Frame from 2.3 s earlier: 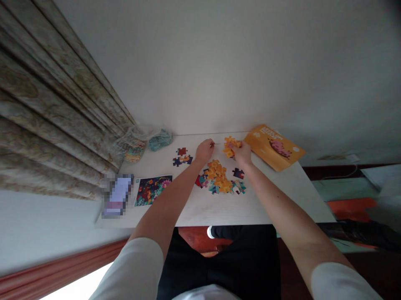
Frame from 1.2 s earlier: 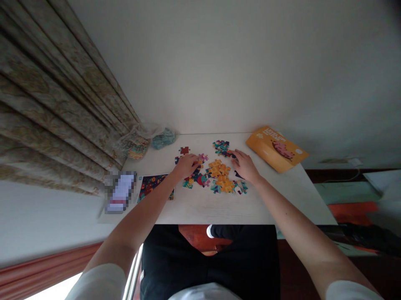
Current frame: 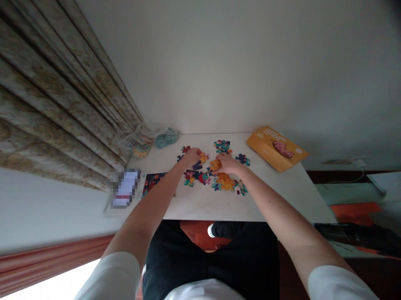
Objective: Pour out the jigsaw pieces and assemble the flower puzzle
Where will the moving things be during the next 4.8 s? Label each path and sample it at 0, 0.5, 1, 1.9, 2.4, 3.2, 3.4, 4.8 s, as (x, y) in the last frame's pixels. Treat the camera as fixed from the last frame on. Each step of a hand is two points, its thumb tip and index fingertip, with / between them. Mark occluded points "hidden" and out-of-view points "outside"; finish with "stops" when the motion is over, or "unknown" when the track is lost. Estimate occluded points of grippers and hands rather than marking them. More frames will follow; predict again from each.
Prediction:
left hand: (200, 158)/(202, 157) (203, 152)/(206, 150) (213, 157)/(218, 152) (209, 161)/(214, 157) (210, 157)/(211, 157) (216, 151)/(218, 150) (216, 159)/(220, 153) (221, 182)/(220, 181)
right hand: (213, 174)/(215, 160) (216, 171)/(221, 166) (227, 160)/(227, 158) (229, 160)/(231, 156) (231, 157)/(234, 156) (243, 161)/(240, 155) (240, 162)/(238, 158) (224, 183)/(224, 176)

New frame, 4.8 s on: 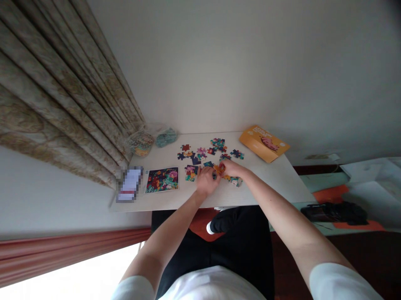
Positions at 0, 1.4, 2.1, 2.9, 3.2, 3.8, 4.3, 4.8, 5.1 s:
pale green corner jigsaw piece: (236, 181) (236, 181) (235, 177) (230, 163) stops
left hand: (219, 174)/(217, 174) (214, 177)/(212, 168) (216, 183)/(212, 170) (219, 166)/(212, 157) (220, 174)/(218, 162) (212, 174)/(213, 168) (219, 181)/(220, 173) stops
right hand: (221, 176)/(220, 170) (227, 171)/(227, 166) (234, 167)/(236, 162) (228, 156)/(231, 151) (229, 156)/(232, 150) (217, 180)/(222, 177) (222, 174)/(221, 172) (224, 174)/(223, 173) (228, 171)/(226, 171)

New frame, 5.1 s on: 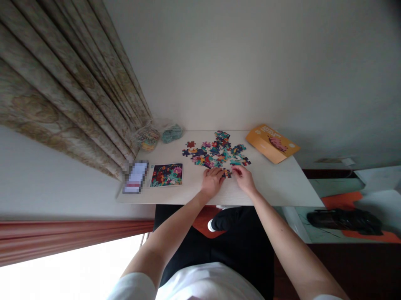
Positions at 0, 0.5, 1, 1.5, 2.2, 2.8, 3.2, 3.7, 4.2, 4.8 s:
pale green corner jigsaw piece: (236, 163) (236, 163) (236, 163) (236, 163) (240, 183) (241, 186) stops
left hand: (223, 177)/(226, 172) (221, 177)/(226, 172) (222, 179)/(227, 174) (219, 178)/(224, 172) (219, 178)/(224, 171) (223, 177)/(227, 168) (225, 175)/(226, 167) (217, 180)/(217, 172) stops
right hand: (232, 169)/(230, 170) (242, 161)/(245, 157) (240, 159)/(240, 160) (247, 168)/(241, 160) (239, 188)/(238, 177) (238, 191)/(241, 184) (237, 190)/(239, 183) (239, 190)/(239, 185) (243, 161)/(248, 158) (248, 158)/(249, 158)

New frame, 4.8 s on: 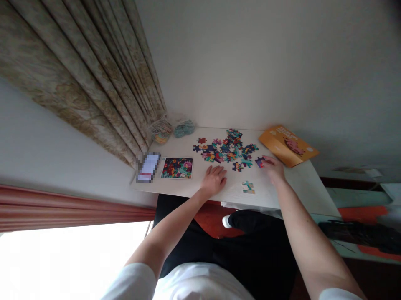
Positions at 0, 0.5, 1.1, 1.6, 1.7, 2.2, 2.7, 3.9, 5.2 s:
purple and red corner jigsaw piece: (261, 162) (230, 172) (207, 169) stops
left hand: (224, 178)/(227, 172) (229, 180)/(229, 165) (207, 174)/(207, 163) (213, 180)/(214, 172) (213, 180)/(214, 172) (212, 180)/(214, 172) (209, 179)/(212, 176) (209, 179)/(212, 173) (209, 178)/(211, 170)
right hand: (260, 158)/(261, 158) (231, 173)/(233, 170) (240, 181)/(239, 173) (232, 177)/(231, 168) (232, 177)/(231, 169) (235, 175)/(233, 171) (236, 175)/(234, 171) (236, 177)/(235, 173) (234, 171)/(234, 165)

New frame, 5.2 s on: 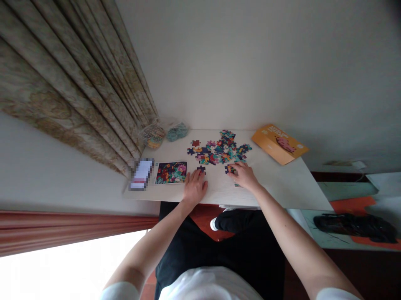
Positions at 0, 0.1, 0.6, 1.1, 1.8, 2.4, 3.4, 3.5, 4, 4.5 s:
pale green corner jigsaw piece: (237, 184) (237, 184) (237, 184) (239, 183) (241, 182) (248, 186) stops
left hand: (205, 181)/(206, 173) (205, 181)/(207, 173) (205, 182)/(207, 173) (205, 181)/(206, 173) (227, 186)/(230, 176) (228, 187)/(229, 176) (213, 153)/(208, 142) (212, 153)/(208, 143) (211, 149)/(211, 143) (216, 149)/(217, 144)
right hand: (229, 173)/(229, 166) (229, 172)/(229, 167) (228, 171)/(229, 167) (228, 168)/(227, 168) (239, 185)/(241, 178) (246, 185)/(243, 180) (231, 144)/(236, 140) (229, 140)/(236, 139) (230, 139)/(234, 138) (231, 139)/(234, 131)

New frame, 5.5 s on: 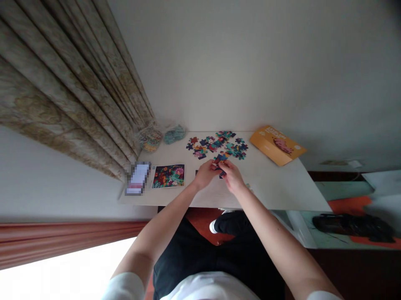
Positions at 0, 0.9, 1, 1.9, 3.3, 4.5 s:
dark floral jigsaw piece: (216, 163) (206, 186) (205, 187) (200, 188) (209, 180) (212, 177)
blue and orange jigsaw piece: (222, 169) (220, 184) (218, 185) (214, 191) (212, 192) (213, 187)
left hand: (223, 171)/(220, 165) (202, 185)/(206, 181) (201, 186)/(206, 182) (197, 192)/(201, 182) (210, 199)/(207, 191) (210, 197)/(215, 187)
right hand: (218, 162)/(219, 163) (220, 181)/(222, 180) (220, 182)/(221, 183) (217, 196)/(217, 188) (211, 178)/(211, 178) (215, 175)/(213, 175)

